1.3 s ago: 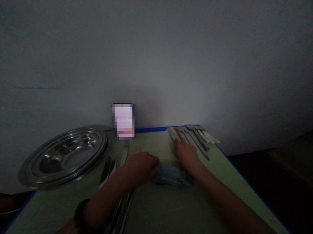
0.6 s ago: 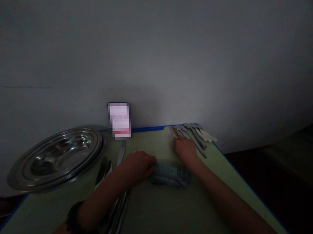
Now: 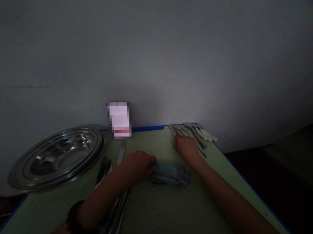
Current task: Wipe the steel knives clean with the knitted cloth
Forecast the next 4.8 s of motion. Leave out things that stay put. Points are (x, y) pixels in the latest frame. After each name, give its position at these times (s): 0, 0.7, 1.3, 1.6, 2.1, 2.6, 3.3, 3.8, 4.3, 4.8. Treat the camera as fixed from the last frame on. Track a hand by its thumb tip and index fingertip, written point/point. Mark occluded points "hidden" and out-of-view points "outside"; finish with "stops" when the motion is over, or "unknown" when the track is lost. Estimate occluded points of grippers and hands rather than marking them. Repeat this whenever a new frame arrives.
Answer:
teal knitted cloth: (171, 175) (171, 174) (155, 175) (157, 176) (156, 174) (156, 173) (175, 151) (168, 143) (155, 151) (168, 147)
steel table knife: (127, 193) (127, 193) (127, 193) (127, 193) (127, 199) (124, 188) (125, 173) (145, 169) (149, 175) (159, 169)
silver metal chopsticks: (179, 141) (179, 141) (185, 148) stops
left hand: (153, 168)/(154, 168) (154, 167)/(154, 168) (132, 190)/(135, 171) (130, 201)/(128, 169) (130, 190)/(124, 183) (125, 183)/(122, 186) (133, 164)/(134, 156) (150, 157)/(148, 161) (154, 163)/(148, 166) (158, 178)/(157, 171)
right hand: (180, 140)/(177, 139) (181, 139)/(179, 139) (151, 171)/(148, 157) (154, 170)/(152, 157) (154, 170)/(151, 158) (155, 178)/(152, 159) (187, 141)/(177, 143) (178, 139)/(169, 136) (168, 144)/(166, 146) (173, 139)/(172, 141)

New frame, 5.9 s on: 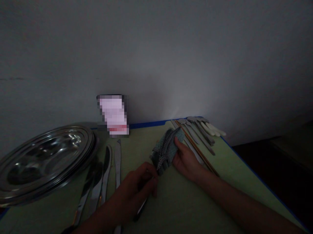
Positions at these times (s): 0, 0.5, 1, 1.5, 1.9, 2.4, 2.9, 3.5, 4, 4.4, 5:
teal knitted cloth: (166, 150) (164, 151) (172, 146) (170, 149) (167, 151) (169, 152) (167, 150) (164, 154) (168, 148) (167, 149) (165, 152)
steel table knife: (156, 174) (155, 176) (163, 171) (161, 172) (157, 169) (157, 169) (158, 173) (157, 172) (161, 173) (160, 174) (159, 176)
left hand: (157, 180)/(156, 184) (155, 181)/(154, 187) (158, 190)/(163, 198) (158, 207)/(161, 201) (153, 194)/(158, 196) (149, 197)/(158, 201) (148, 201)/(161, 203) (154, 190)/(158, 196) (150, 202)/(161, 207) (151, 202)/(160, 208) (160, 197)/(160, 206)
right hand: (174, 137)/(169, 138) (171, 141)/(167, 142) (176, 136)/(171, 136) (174, 140)/(172, 143) (179, 134)/(172, 141) (186, 132)/(168, 138) (172, 139)/(166, 139) (169, 144)/(165, 145) (176, 136)/(169, 136) (173, 140)/(172, 137) (172, 140)/(170, 140)

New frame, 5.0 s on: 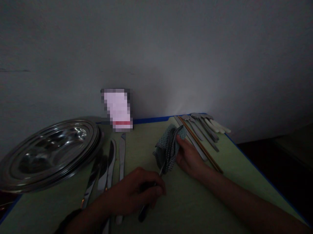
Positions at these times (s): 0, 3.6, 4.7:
teal knitted cloth: (169, 147) (174, 156) (178, 119)
steel table knife: (162, 170) (166, 172) (142, 119)
left hand: (164, 190)/(163, 198) (152, 232)/(162, 221) (118, 100)/(123, 119)
right hand: (176, 135)/(174, 135) (175, 140)/(175, 140) (207, 83)/(201, 97)

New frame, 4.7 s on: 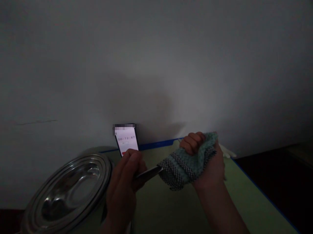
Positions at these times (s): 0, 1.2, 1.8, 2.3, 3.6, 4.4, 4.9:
teal knitted cloth: (188, 162) (174, 168) (213, 169) (210, 174) (171, 156) (176, 152) (181, 151)
steel table knife: (157, 170) (149, 179) (179, 184) (171, 189) (145, 174) (153, 164) (165, 176)
left hand: (136, 153)/(140, 170) (151, 183)/(150, 193) (185, 207)/(185, 196) (157, 223)/(162, 199) (141, 191)/(142, 190) (147, 185)/(145, 188) (156, 197)/(155, 201)
right hand: (211, 128)/(207, 142) (182, 129)/(189, 146) (234, 123)/(234, 143) (233, 129)/(235, 147) (186, 139)/(177, 137) (202, 134)/(194, 129) (187, 132)/(181, 137)

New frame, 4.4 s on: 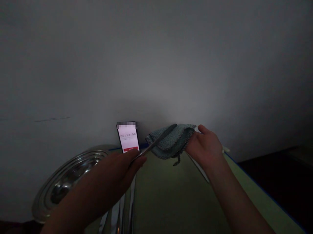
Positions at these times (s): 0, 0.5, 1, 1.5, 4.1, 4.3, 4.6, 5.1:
teal knitted cloth: (171, 141) (174, 139) (167, 144) (191, 135) hidden (176, 171) (187, 183) (207, 178)
steel table knife: (151, 146) (160, 155) (166, 144) (176, 154) hidden (156, 149) (156, 165) (158, 166)
left hand: (145, 159)/(144, 167) (152, 168)/(152, 176) (167, 155)/(165, 169) (171, 173)/(170, 173) (157, 164)/(149, 173) (145, 149)/(142, 157) (141, 152)/(135, 175) (143, 174)/(138, 186)
right hand: (193, 125)/(184, 119) (179, 123)/(174, 126) (178, 127)/(169, 133) (194, 117)/(197, 126) unknown

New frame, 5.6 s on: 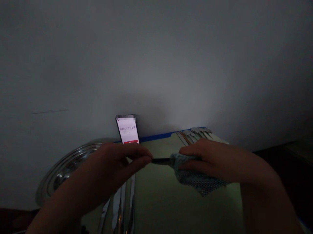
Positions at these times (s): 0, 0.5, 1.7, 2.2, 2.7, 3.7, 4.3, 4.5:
teal knitted cloth: (197, 175) (180, 181) (190, 176) (212, 183) (193, 190) (202, 173) (193, 176) (197, 174)
steel table knife: (167, 161) (163, 162) (159, 163) (164, 174) (164, 175) (160, 165) stops
left hand: (149, 162)/(151, 164) (156, 158)/(157, 163) (145, 163)/(139, 174) (148, 171)/(138, 182) (161, 175)/(151, 186) (149, 167)/(140, 181) (151, 165)/(143, 178) (151, 164)/(143, 175)
right hand: (179, 166)/(186, 171) (166, 165)/(173, 170) (174, 165)/(183, 171) (191, 168)/(197, 174) (170, 183)/(177, 182) (180, 164)/(186, 169) (172, 168)/(178, 172) (176, 165)/(183, 168)

